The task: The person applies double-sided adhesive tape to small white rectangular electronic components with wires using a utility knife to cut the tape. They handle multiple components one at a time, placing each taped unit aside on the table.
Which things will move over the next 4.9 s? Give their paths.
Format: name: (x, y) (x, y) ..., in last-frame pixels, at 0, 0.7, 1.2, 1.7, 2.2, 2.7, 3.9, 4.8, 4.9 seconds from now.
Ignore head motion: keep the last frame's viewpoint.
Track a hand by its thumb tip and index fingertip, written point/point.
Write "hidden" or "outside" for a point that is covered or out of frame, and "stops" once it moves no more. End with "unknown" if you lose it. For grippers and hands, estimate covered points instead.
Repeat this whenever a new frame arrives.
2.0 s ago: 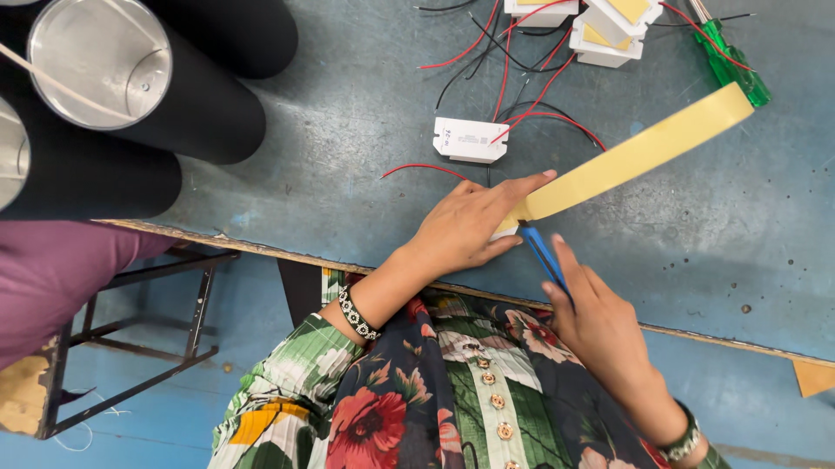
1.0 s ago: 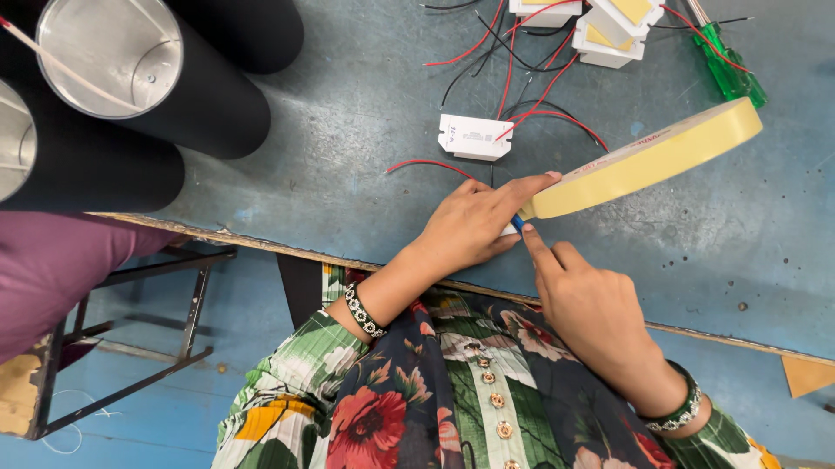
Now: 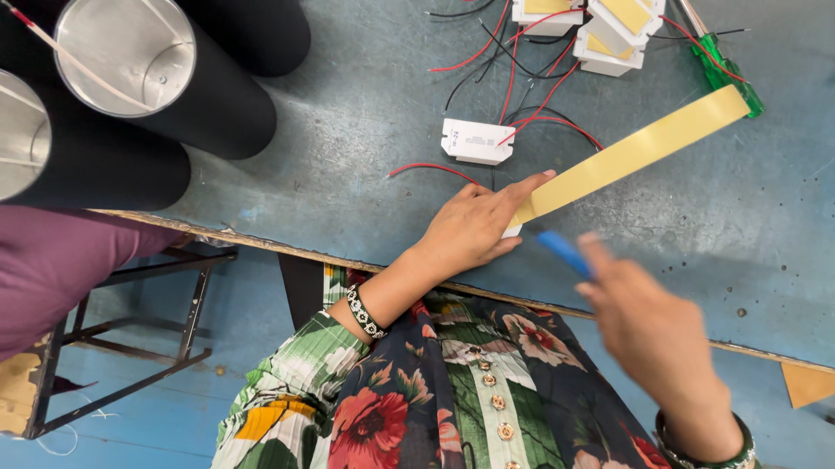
yellow double-sided tape roll: (639, 149) (622, 124) (688, 142) (684, 136) (683, 114) (761, 117) (781, 118) (719, 161) (708, 173)
blue utility knife: (568, 255) (600, 181) (653, 197) (651, 191) (656, 171) (708, 191) (758, 175) (698, 212) (691, 223)
white wired electronic component: (496, 225) (504, 227) (505, 228) (505, 228) (506, 232) (505, 226) outside outside outside
white wired electronic component: (478, 141) (478, 141) (478, 141) (478, 141) (478, 141) (478, 141) (478, 141) (504, 221) (502, 224)
left hand: (516, 244)/(541, 170) (518, 247)/(530, 174) (522, 249)/(540, 174) (513, 232)/(519, 205) (517, 234)/(521, 208) (513, 229)/(517, 207) outside (502, 249)/(511, 190) (502, 247)/(506, 189)
right hand: (594, 292)/(598, 247) (529, 201)/(576, 180) (569, 194)/(623, 175) (570, 196)/(622, 176) (573, 180)/(624, 157) (676, 167)/(716, 141) (689, 164)/(735, 139) (619, 206)/(689, 165) (602, 217)/(676, 177)

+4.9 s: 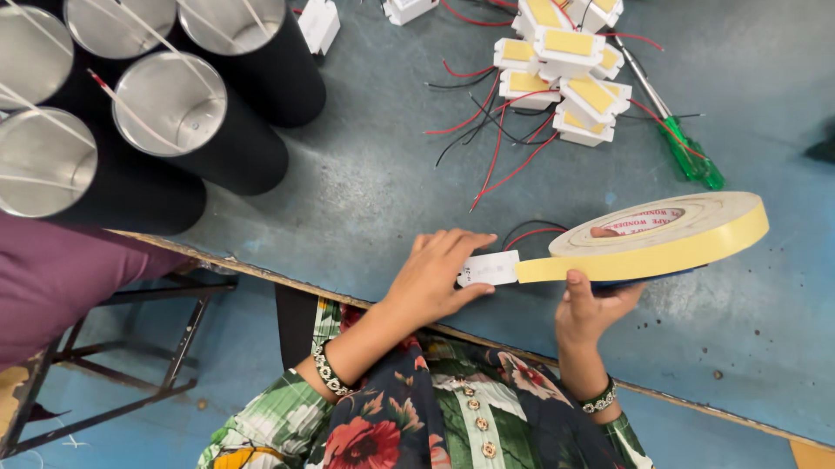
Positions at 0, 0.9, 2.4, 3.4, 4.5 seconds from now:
yellow double-sided tape roll: (660, 236) (626, 260) (613, 257) (612, 255) (621, 238)
blue utility knife: (648, 278) (586, 300) (557, 298) (555, 297) (573, 279)
left hand: (488, 290)/(492, 239) (483, 287)/(484, 253) (480, 286)/(472, 277) (486, 306)/(490, 268) (507, 269)/(522, 238)
right hand: (574, 268)/(636, 238) (514, 282)/(576, 255) (501, 281)/(552, 253) (505, 276)/(562, 252) (526, 272)/(570, 247)

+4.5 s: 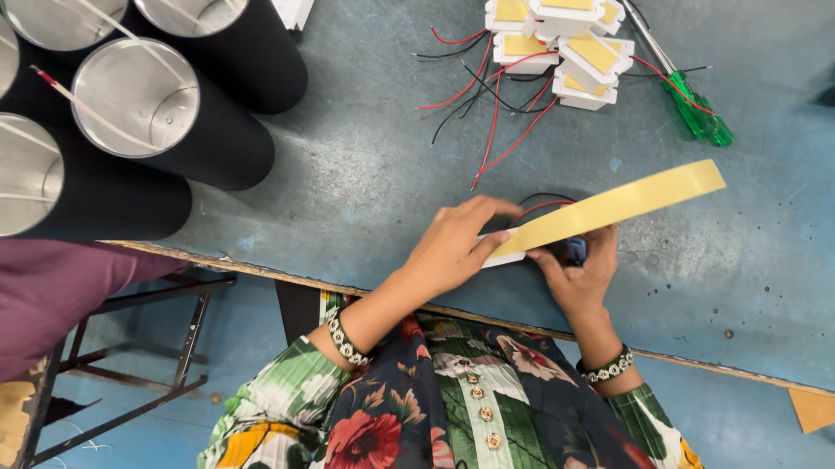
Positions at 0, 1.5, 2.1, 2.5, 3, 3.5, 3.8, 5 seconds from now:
yellow double-sided tape roll: (624, 203) (613, 182) (604, 170) (606, 173) (608, 172) (618, 172) (626, 173) (725, 177)
blue utility knife: (575, 250) (540, 267) (536, 262) (542, 277) (678, 292) (561, 235) (566, 240) (722, 232)
white wired electronic component: (500, 248) (505, 248) (508, 245) (509, 244) (509, 244) (510, 244) (508, 238) (537, 175)
left hand: (505, 245)/(520, 211) (520, 270)/(531, 199) (524, 266)/(521, 195) (523, 265)/(523, 196) (520, 264)/(525, 199) (523, 262)/(529, 199) (506, 260)/(518, 242) (537, 205)/(543, 151)
right hand: (526, 246)/(571, 216) (552, 312)/(538, 264) (548, 316)/(539, 269) (552, 329)/(543, 282) (614, 268)/(636, 259) (520, 233)/(578, 195) (530, 232)/(591, 194) (710, 238)/(684, 195)

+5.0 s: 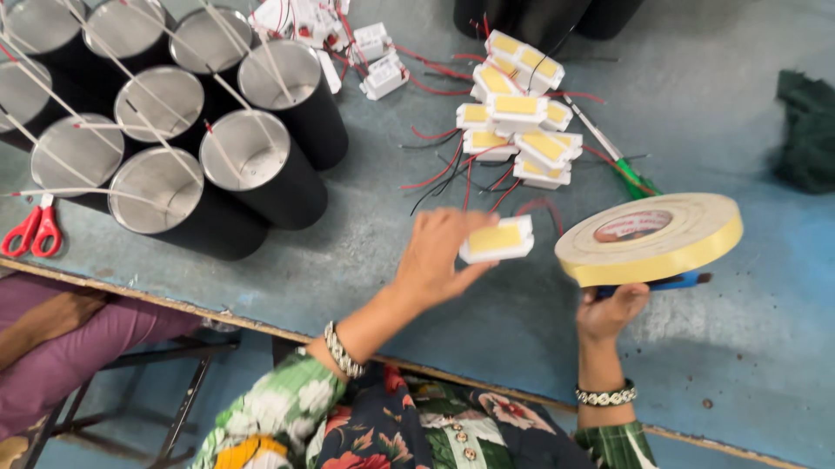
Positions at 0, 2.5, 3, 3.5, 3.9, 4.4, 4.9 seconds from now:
yellow double-sided tape roll: (648, 238) hidden hidden (635, 231) (664, 223) (675, 226) (728, 257)
blue utility knife: (656, 284) hidden hidden hidden (653, 258) (665, 261) (724, 281)
white wired electronic component: (517, 109) (517, 109) (517, 109) (517, 109) (517, 109) (517, 109) (537, 99)
white wired electronic component: (497, 240) (666, 101) stops
white wired electronic component: (384, 77) (384, 77) (384, 77) (434, 77) (461, 82) (475, 82) (475, 82)
bunch of plain white wired components: (300, 36) (300, 36) (271, 18) (347, 85) (376, 157) (398, 169) (400, 157)
pile of yellow-taped white components: (519, 124) (519, 124) (519, 124) (519, 124) (519, 124) (519, 124) (542, 110)
left hand: (493, 261)/(492, 217) outside outside (355, 45)/(341, 35) (404, 128)/(387, 111) (419, 208)/(410, 174) (571, 200)/(600, 142)

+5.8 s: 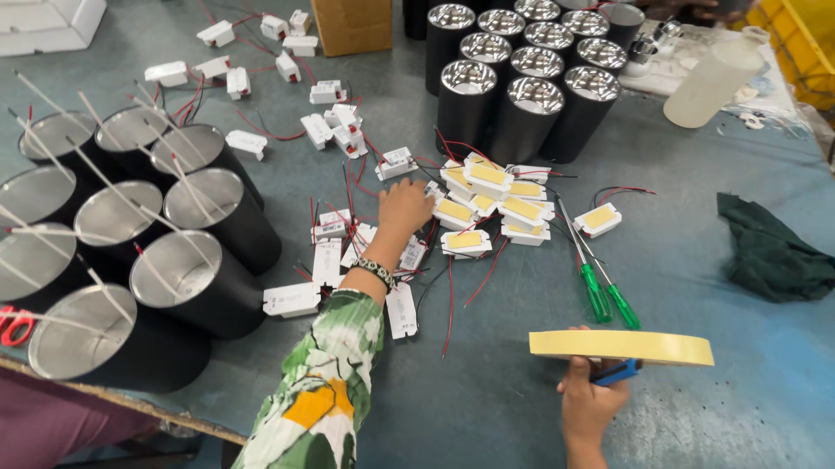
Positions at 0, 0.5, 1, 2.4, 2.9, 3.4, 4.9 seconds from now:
yellow double-sided tape roll: (622, 348) (615, 342) (601, 339) (610, 360) (607, 365) (603, 367) (598, 365)
blue utility knife: (616, 374) (608, 366) (595, 362) (604, 379) (630, 385) (628, 387) (616, 387)
white wired electronic component: (431, 193) (436, 192) (428, 184) (421, 374) (414, 386) stops
left hand: (431, 193)/(421, 178) (430, 208)/(420, 188) (437, 194)/(416, 180) (444, 360)/(442, 308) (481, 445)/(514, 444) (445, 328)/(449, 296) outside
right hand: (579, 350)/(586, 334) (569, 345)/(578, 342) (556, 347)/(568, 345) (562, 352)/(575, 345) (584, 363)/(593, 361) (580, 365)/(587, 365) (568, 364)/(581, 365)

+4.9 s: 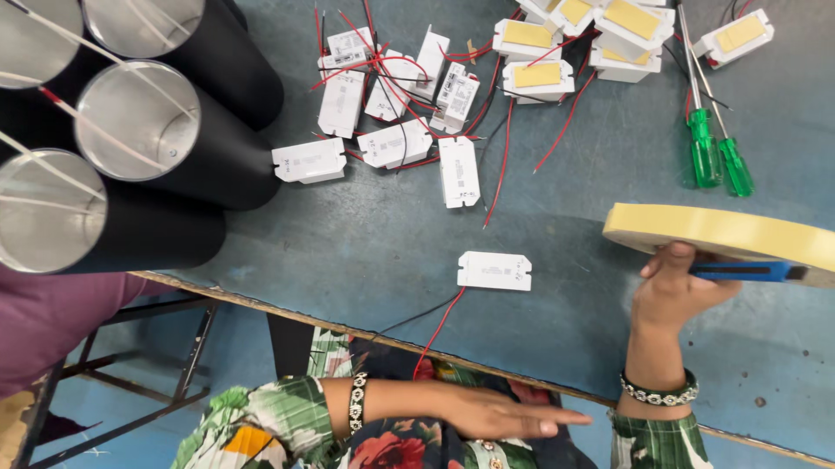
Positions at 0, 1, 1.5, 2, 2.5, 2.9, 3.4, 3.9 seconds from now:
yellow double-sided tape roll: (724, 242) (643, 306) (652, 307) (651, 309) (650, 308) (649, 308) (651, 305) (652, 301)
blue utility knife: (744, 271) (631, 344) (590, 334) (566, 332) (561, 330) (557, 331) (557, 327) (561, 324)
left hand: (550, 437)/(588, 430) (514, 305)/(519, 260) (495, 291)/(505, 264) (487, 289)/(497, 264) stops
right hand: (681, 241)/(690, 237) (565, 296)/(594, 277) (564, 300)/(587, 275) (565, 293)/(579, 272) (558, 292)/(575, 273) (567, 290)/(573, 274) stops

